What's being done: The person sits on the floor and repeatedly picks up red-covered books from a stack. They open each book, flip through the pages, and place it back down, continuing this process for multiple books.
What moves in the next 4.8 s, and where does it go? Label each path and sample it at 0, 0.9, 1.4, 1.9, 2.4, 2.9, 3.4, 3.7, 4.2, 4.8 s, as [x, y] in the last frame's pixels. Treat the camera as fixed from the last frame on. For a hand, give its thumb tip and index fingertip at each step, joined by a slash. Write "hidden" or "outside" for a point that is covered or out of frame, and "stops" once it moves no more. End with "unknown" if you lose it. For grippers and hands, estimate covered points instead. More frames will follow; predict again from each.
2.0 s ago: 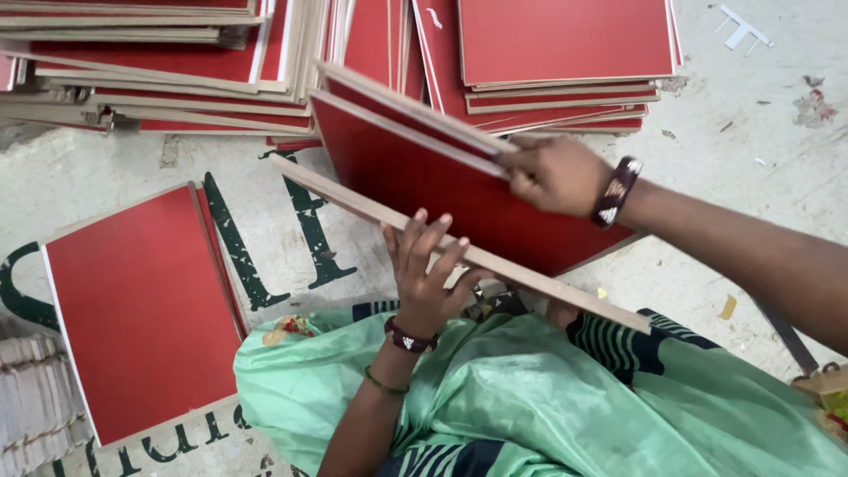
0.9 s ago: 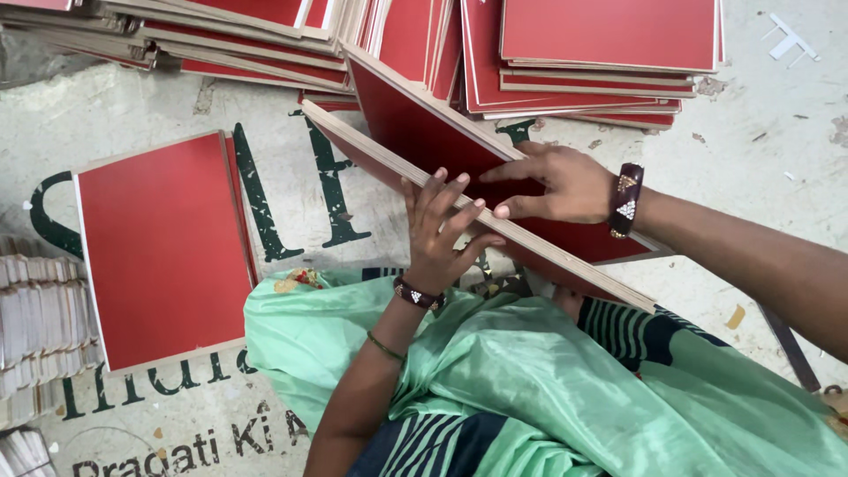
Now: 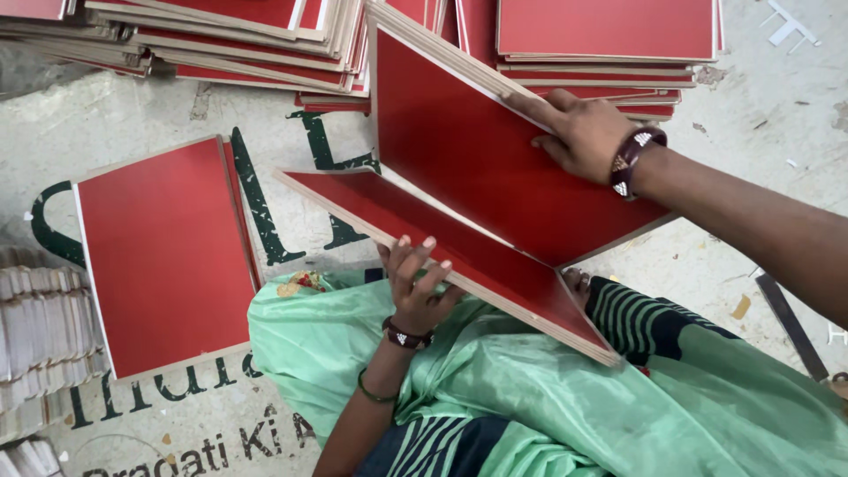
bundle of red book covers: [470, 212] [482, 183] [483, 185] [483, 183] [469, 203] [479, 200] [486, 178] [486, 180] [469, 206] [473, 198]
left hand: [467, 280]/[447, 265] [496, 238]/[476, 206] [493, 243]/[473, 212] [499, 239]/[476, 207] [464, 281]/[444, 266] [477, 254]/[456, 232] [495, 234]/[473, 202] [491, 232]/[472, 204] [450, 273]/[429, 259] [482, 236]/[464, 208]
right hand: [538, 141]/[510, 92] [496, 218]/[479, 175] [500, 214]/[480, 170] [507, 213]/[482, 170] [535, 152]/[534, 110] [533, 183]/[498, 133] [505, 218]/[488, 160] [516, 179]/[489, 144] [543, 157]/[512, 136] [487, 230]/[462, 189]

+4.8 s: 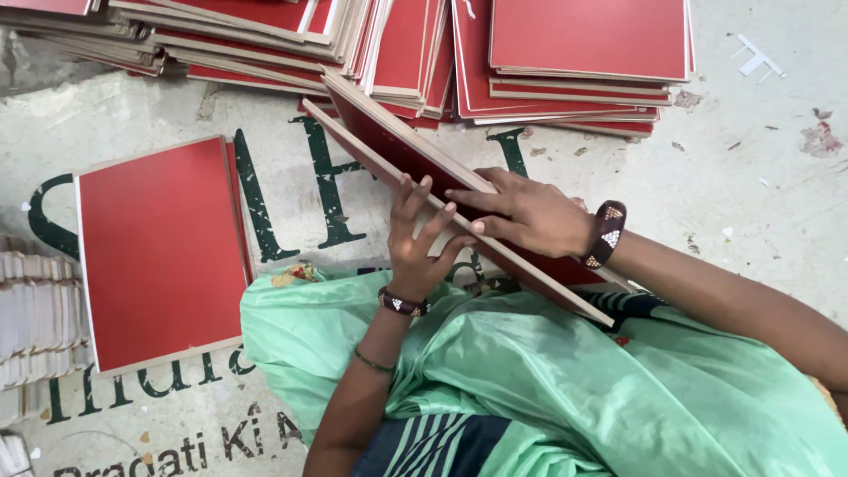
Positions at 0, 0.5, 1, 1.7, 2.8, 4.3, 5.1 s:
bundle of red book covers: [464, 196] [460, 205] [463, 204] [455, 215] [448, 203] stops
left hand: [472, 235]/[455, 204] [452, 243]/[445, 222] [457, 240]/[452, 217] [418, 275]/[413, 270] [441, 219]/[449, 211] [411, 170]/[324, 121] [334, 236]/[296, 213]
right hand: [476, 226]/[453, 188] [477, 227]/[451, 186] [479, 227]/[450, 186] [519, 195]/[491, 130] [478, 229]/[458, 189] [510, 231]/[495, 162] [524, 198]/[516, 155]

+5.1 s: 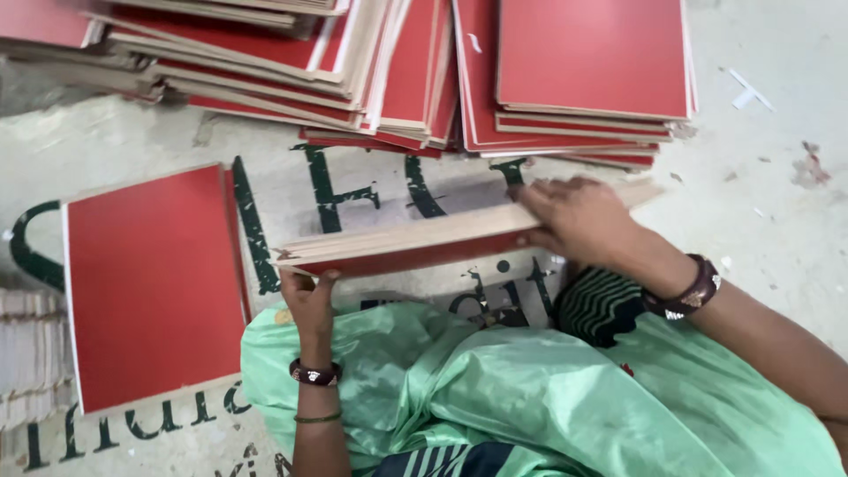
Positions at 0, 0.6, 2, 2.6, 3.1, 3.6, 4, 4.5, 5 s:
bundle of red book covers: [457, 236] [451, 233] [87, 280] [160, 287] [142, 294] stops
bundle of red book covers: [594, 53] [594, 53] [594, 53] [594, 53] [594, 53] [605, 17] [605, 15] [559, 138] [530, 192]
left hand: [335, 267]/[296, 244] [343, 281]/[292, 238] [133, 395]/[141, 368] [104, 389]/[113, 370] [277, 249]/[264, 241] [505, 92]/[477, 73] [493, 97]/[478, 83] [447, 274]/[440, 251] [461, 327]/[451, 299]
right hand: [533, 235]/[525, 192] [582, 240]/[605, 171] [76, 161]/[26, 112] [589, 215]/[598, 214] [629, 169]/[630, 150] [670, 103]/[685, 97] [648, 119]/[668, 110] [631, 209]/[634, 198] [612, 251]/[613, 207]

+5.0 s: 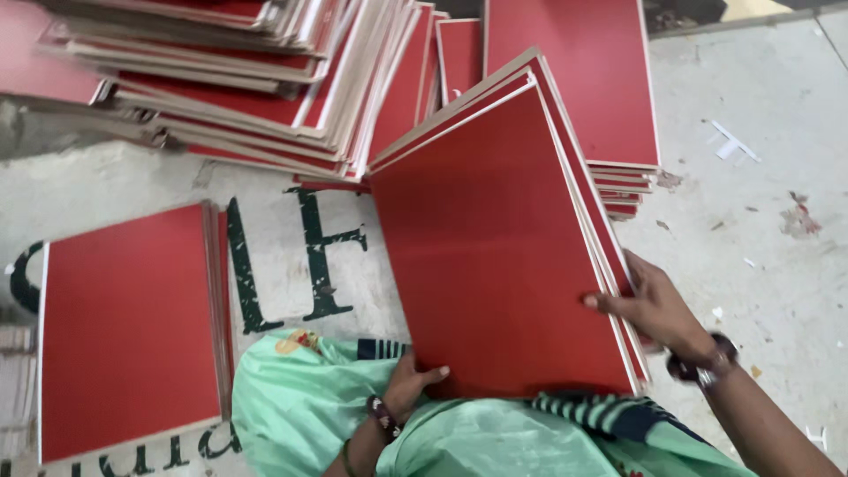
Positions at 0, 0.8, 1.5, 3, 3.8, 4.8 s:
bundle of red book covers: [497, 245] [411, 273] [407, 272] [393, 270] [386, 277] [401, 265]
left hand: [447, 372]/[439, 341] [472, 318]/[470, 304] [436, 289]/[419, 258] [427, 297]/[402, 276] [423, 310]/[400, 288] [424, 310]/[404, 290]
right hand: [591, 301]/[594, 256] [517, 304]/[509, 259] [475, 266]/[470, 259] [434, 285]/[411, 249] [426, 294]/[400, 267] [447, 220]/[436, 213]

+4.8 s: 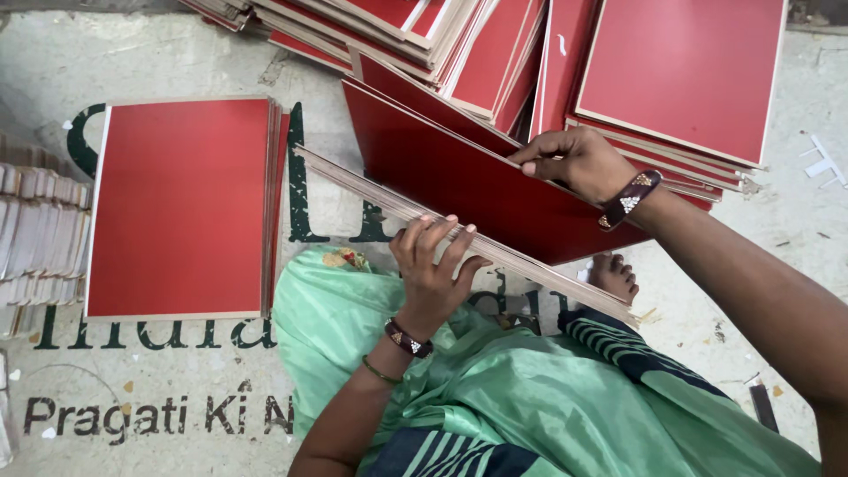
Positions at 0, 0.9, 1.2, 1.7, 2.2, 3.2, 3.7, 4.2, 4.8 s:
bundle of red book covers: [470, 205] [468, 199] [467, 202] [465, 202] [464, 200] [466, 220] [467, 219] [470, 208] [449, 233]
left hand: [483, 255]/[473, 229] [486, 256]/[471, 213] [478, 262]/[467, 222] [486, 256]/[472, 217] [486, 257]/[473, 217] [467, 275]/[458, 244] [469, 274]/[460, 239] [472, 267]/[466, 233] [441, 310]/[440, 290]
right hand: [527, 171]/[516, 162] [505, 206]/[495, 191] [504, 217]/[493, 180] [498, 232]/[480, 178] [506, 228]/[490, 168] [525, 182]/[493, 166] [523, 186]/[491, 170] [513, 169]/[518, 160] [541, 129]/[545, 114]

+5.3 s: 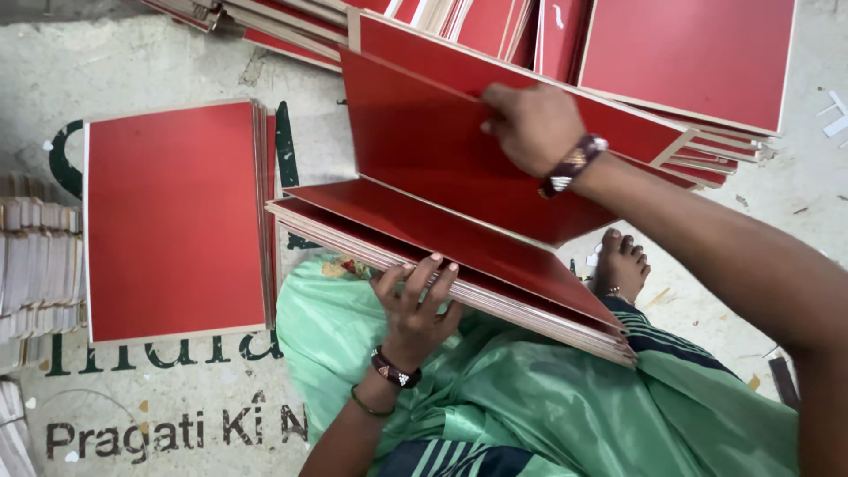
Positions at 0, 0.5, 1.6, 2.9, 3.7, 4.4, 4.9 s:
bundle of red book covers: [457, 232] [464, 243] [457, 263] [490, 181] [473, 238] [475, 230] [491, 200]
left hand: [455, 291]/[454, 269] [464, 282]/[457, 254] [466, 277]/[453, 248] [506, 239]/[486, 196] [477, 271]/[464, 241] [480, 272]/[463, 243] [492, 247]/[469, 211]
right hand: [492, 110]/[492, 102] [626, 218]/[626, 215] [429, 246]/[400, 160] [678, 179]/[689, 126] [575, 77]/[591, 46] [628, 220]/[611, 211] [611, 239]/[622, 184]

